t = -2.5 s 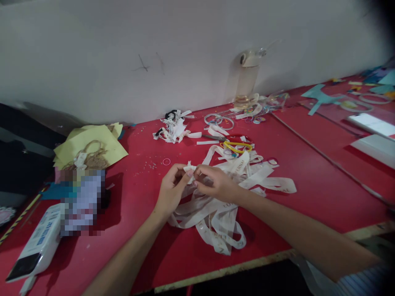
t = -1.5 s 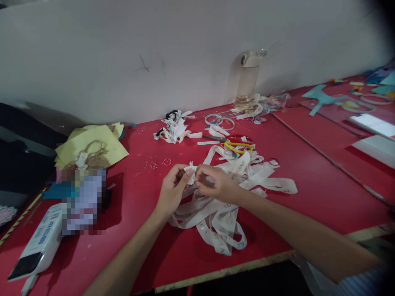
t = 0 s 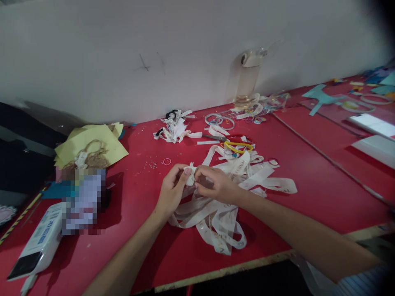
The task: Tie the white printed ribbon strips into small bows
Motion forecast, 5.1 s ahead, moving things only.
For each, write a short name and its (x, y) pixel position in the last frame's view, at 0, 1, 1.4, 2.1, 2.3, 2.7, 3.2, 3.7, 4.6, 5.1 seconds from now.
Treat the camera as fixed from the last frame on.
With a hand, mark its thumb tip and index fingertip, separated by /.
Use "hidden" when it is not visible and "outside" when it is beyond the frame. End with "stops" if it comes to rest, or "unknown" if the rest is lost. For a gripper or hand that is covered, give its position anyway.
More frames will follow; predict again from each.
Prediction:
left hand: (189, 170)/(192, 174) (191, 171)/(192, 174) (191, 170)/(192, 174) (191, 171)/(192, 174) (191, 171)/(192, 175) (189, 169)/(191, 172) (193, 174)/(191, 170) (197, 179)/(196, 171) (194, 174)/(195, 168) (191, 172)/(192, 171)
right hand: (197, 186)/(200, 185) (197, 186)/(199, 185) (197, 186)/(199, 184) (198, 186)/(201, 185) (199, 186)/(202, 185) (194, 183)/(197, 177) (195, 181)/(197, 173) (196, 174)/(198, 173) (197, 173)/(199, 174) (195, 176)/(197, 176)

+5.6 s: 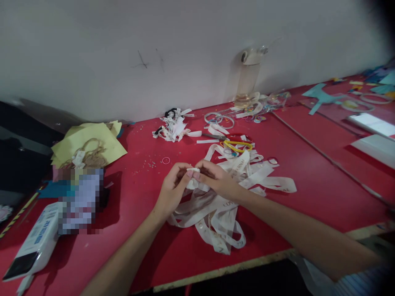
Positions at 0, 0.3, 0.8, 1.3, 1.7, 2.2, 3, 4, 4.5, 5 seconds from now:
small white ribbon bow: (193, 176) (192, 177) (194, 176) (194, 175) (194, 175) (196, 173) (198, 179) (184, 165) (188, 165) (190, 168)
left hand: (192, 172)/(192, 170) (192, 172)/(194, 171) (192, 173)/(194, 171) (194, 174)/(194, 170) (192, 173)/(194, 169) (197, 177)/(195, 168) (193, 172)/(195, 176) (186, 168)/(184, 165) (190, 171)/(188, 165) (191, 171)/(190, 169)
right hand: (194, 176)/(198, 176) (194, 176)/(199, 182) (195, 175)/(201, 181) (196, 173)/(202, 181) (196, 172)/(202, 181) (198, 170)/(203, 180) (198, 170)/(204, 180) (195, 176)/(193, 172) (193, 178)/(194, 176) (195, 183)/(196, 182)

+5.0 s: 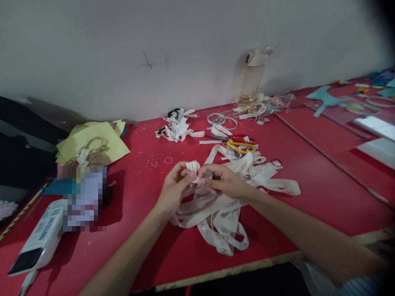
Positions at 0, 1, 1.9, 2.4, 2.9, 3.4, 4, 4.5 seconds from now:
small white ribbon bow: (193, 169) (192, 167) (203, 179) (197, 172) (199, 155) (183, 139) (179, 138) hidden
long white printed ribbon: (219, 210) (219, 210) (219, 210) (219, 210) (219, 210) (219, 210) (219, 210) (214, 203)
left hand: (195, 172)/(193, 170) (194, 169)/(193, 169) (200, 173)/(201, 179) (195, 172)/(196, 170) (196, 178)/(198, 176) (219, 205)/(221, 192) (196, 182)/(200, 175) (191, 177)/(200, 173)
right hand: (199, 183)/(199, 182) (197, 180)/(199, 176) (202, 169)/(203, 171) (200, 172)/(201, 171) (205, 154)/(205, 153) (187, 135)/(188, 137) (180, 137)/(178, 135) (205, 175)/(197, 163)

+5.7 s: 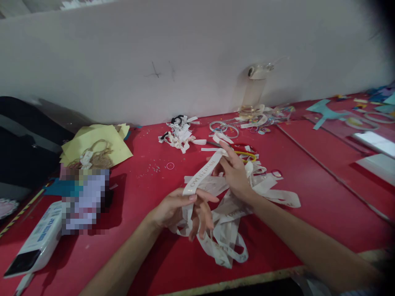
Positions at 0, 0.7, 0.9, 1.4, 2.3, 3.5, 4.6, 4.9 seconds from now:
long white printed ribbon: (219, 210) (219, 215) (219, 208) (218, 218) (210, 210) (215, 209) (216, 214) (218, 212)
left hand: (197, 200)/(217, 204) (210, 213)/(230, 221) (204, 190)/(234, 226) (207, 202)/(218, 216) (186, 194)/(194, 199) (200, 195)/(202, 201) (198, 192)/(210, 210) (200, 205)/(209, 221)
right hand: (221, 155)/(218, 143) (202, 184)/(191, 182) (209, 176)/(199, 172) (202, 182)/(193, 178) (197, 181)/(191, 179) (202, 168)/(198, 166) (193, 188)/(184, 179) (197, 179)/(189, 176)

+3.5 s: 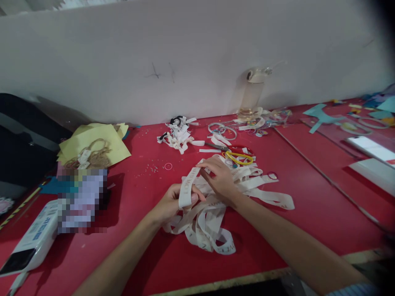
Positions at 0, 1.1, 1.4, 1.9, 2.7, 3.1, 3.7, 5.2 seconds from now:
left hand: (197, 196)/(199, 202) (195, 193)/(206, 210) (197, 206)/(205, 222) (205, 222)/(211, 232) (176, 196)/(186, 221) (170, 190)/(183, 215) (171, 192)/(189, 211) (178, 171)/(189, 171)
right hand: (200, 170)/(196, 168) (191, 188)/(182, 179) (195, 180)/(187, 176) (198, 173)/(193, 164) (197, 173)/(194, 171) (204, 166)/(201, 165) (202, 169)/(199, 169) (207, 191)/(208, 198)

